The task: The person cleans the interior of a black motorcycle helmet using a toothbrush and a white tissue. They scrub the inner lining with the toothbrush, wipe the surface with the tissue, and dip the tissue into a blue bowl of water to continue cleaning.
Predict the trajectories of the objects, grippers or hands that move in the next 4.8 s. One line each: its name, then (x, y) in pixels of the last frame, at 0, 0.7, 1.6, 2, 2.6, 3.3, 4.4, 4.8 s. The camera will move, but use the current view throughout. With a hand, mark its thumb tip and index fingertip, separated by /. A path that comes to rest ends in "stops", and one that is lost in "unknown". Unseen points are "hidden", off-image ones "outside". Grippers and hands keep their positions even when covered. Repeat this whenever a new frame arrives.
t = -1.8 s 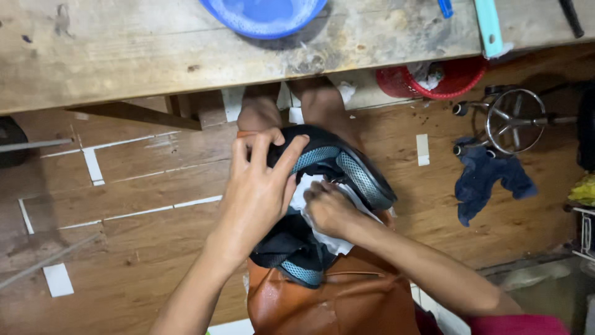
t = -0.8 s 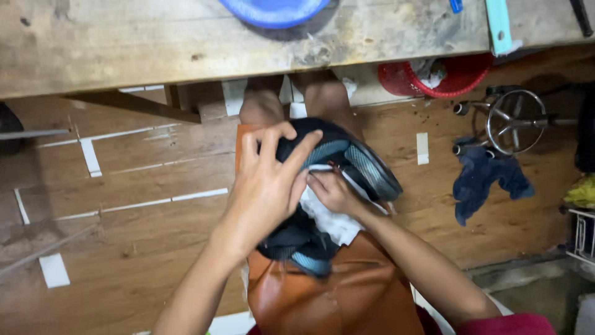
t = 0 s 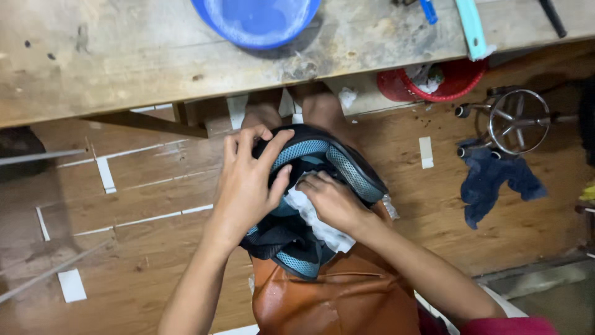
black motorcycle helmet: (311, 195) (301, 180) (300, 175) (305, 175) (314, 196) outside (258, 260) (259, 254)
white tissue: (318, 216) (392, 244) (397, 224) (432, 224) (373, 198) (387, 235) (278, 183) (274, 147)
left hand: (288, 172)/(292, 138) (281, 161)/(280, 132) (281, 151)/(279, 121) (272, 159)/(290, 117) (281, 173)/(304, 129) outside (205, 295)/(241, 248) (201, 286)/(236, 242)
right hand: (310, 203)/(301, 197) (399, 266)/(405, 258) (396, 239)/(392, 220) (435, 226)/(456, 234) (360, 213)/(357, 215) (402, 251)/(388, 257) (283, 184)/(279, 181) (282, 162)/(274, 144)

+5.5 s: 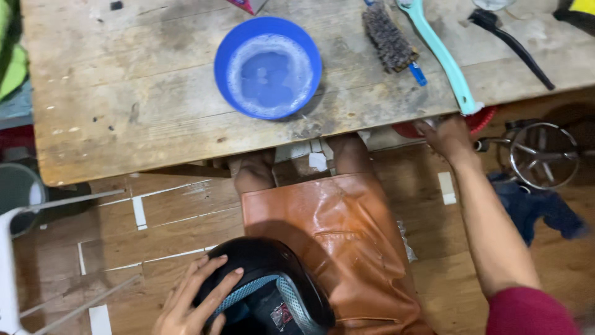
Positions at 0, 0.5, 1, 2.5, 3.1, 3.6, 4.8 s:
black motorcycle helmet: (263, 288) (259, 301) (256, 284) (301, 223) (323, 276) (343, 265) (331, 264)
white tissue: hidden hidden hidden outside (511, 263) (335, 307) (315, 330)
left hand: (213, 319)/(239, 279) outside/(242, 293) (220, 315)/(252, 276) (288, 223)/(311, 201) (336, 244)/(363, 230) (355, 229)/(376, 212) (341, 225)/(362, 204)
right hand: (413, 130)/(431, 112) (284, 192)/(287, 198) (268, 192)/(264, 186) outside (379, 252)/(391, 230) outside/(311, 291) (305, 325)/(310, 321)

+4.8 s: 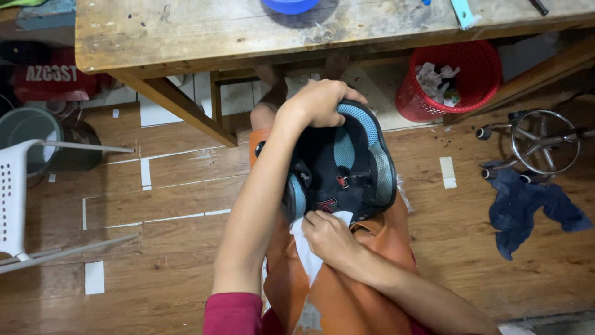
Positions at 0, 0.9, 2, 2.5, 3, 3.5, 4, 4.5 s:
black motorcycle helmet: (333, 166) (336, 165) (335, 182) (338, 179) (341, 176) (341, 175) stops
white tissue: (311, 242) (323, 239) (320, 204) (320, 202) (337, 197) (330, 197) (314, 186) (320, 205)
left hand: (345, 124)/(366, 106) (345, 125)/(363, 111) (340, 150)/(360, 130) (341, 143)/(357, 123) (350, 142)/(371, 121) (343, 141)/(361, 120) (331, 143)/(357, 118) (330, 142)/(356, 115)
right hand: (303, 236)/(308, 234) (332, 235)/(332, 234) (323, 219)/(310, 211) (315, 226)/(306, 224) (334, 222)/(330, 203) (320, 221)/(314, 204) (318, 198)/(316, 193) (332, 222)/(322, 219)

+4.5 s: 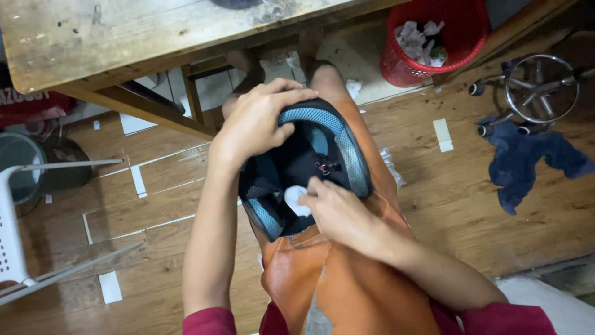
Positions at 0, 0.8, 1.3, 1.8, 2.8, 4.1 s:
black motorcycle helmet: (305, 167) (300, 164) (287, 169) (300, 163) (271, 205) (274, 220)
white tissue: (297, 199) (399, 239) (408, 65) (376, 114) hidden hidden
left hand: (293, 134)/(316, 100) (286, 132)/(312, 96) (266, 140)/(281, 100) (275, 140)/(279, 99) (225, 170)/(241, 149) (220, 190)/(238, 169)
right hand: (313, 214)/(302, 212) (389, 239)/(386, 215) (404, 113)/(417, 83) (350, 172)/(353, 114) (332, 224)/(340, 185) (329, 235)/(342, 195)

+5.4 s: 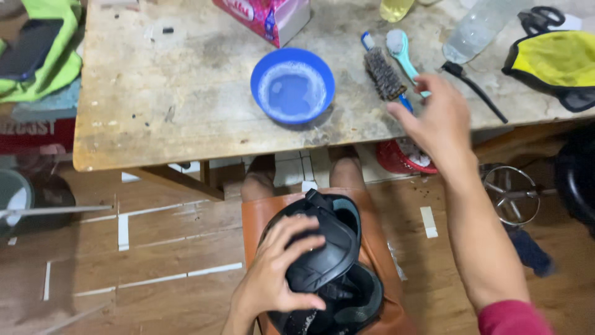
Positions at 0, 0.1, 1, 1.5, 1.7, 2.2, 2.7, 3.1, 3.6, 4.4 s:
black motorcycle helmet: (321, 265) (323, 256) (308, 247) (310, 259) (314, 268) (315, 285) (335, 312) (335, 309) (330, 309) (333, 302)
gray-bristled scrub brush: (383, 74) (385, 74) (285, 85) (298, 51) (296, 56) (355, 319) (325, 333) (311, 325) outside outside
left hand: (326, 313)/(323, 243) (328, 304)/(325, 249) (296, 245)/(299, 206) (312, 255)/(325, 221) (312, 254)/(326, 220) (321, 275)/(343, 246) (340, 326)/(380, 304) (336, 329)/(378, 307) (326, 308)/(368, 285) (326, 316)/(366, 290)
right hand: (390, 115)/(414, 97) (380, 103)/(411, 79) (290, 101)/(286, 83) (299, 75)/(298, 52) (302, 69)/(301, 44) outside/(371, 325) outside/(318, 329) outside/(307, 327) outside outside

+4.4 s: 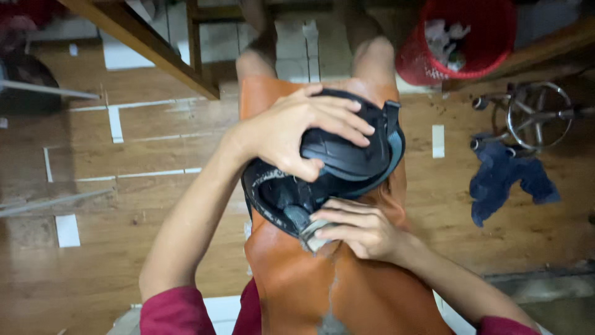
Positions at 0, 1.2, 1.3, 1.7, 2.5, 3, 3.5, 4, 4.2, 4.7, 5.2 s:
black motorcycle helmet: (324, 166) (328, 172) (327, 174) (332, 175) (327, 162) (321, 166) (319, 168) (316, 162) (314, 160) (314, 159) (318, 157)
gray-bristled scrub brush: (319, 233) (346, 213) (357, 225) (329, 193) (327, 181) (349, 182) (397, 182) outside outside outside outside
left hand: (314, 180)/(367, 155) (315, 192)/(368, 168) (310, 189)/(364, 165) (319, 187)/(370, 164) (330, 240)/(333, 233) (318, 197)/(322, 181) (324, 236)/(341, 194) (324, 250)/(344, 247) (325, 247)/(341, 245) (329, 249)/(350, 245) (341, 243)/(337, 251)
right hand: (350, 229)/(326, 237) (349, 227)/(340, 211) (359, 233)/(344, 216) (334, 202)/(340, 188) (339, 199)/(325, 177) (352, 185)/(356, 181) (402, 197)/(424, 175) outside outside outside (449, 32)/outside

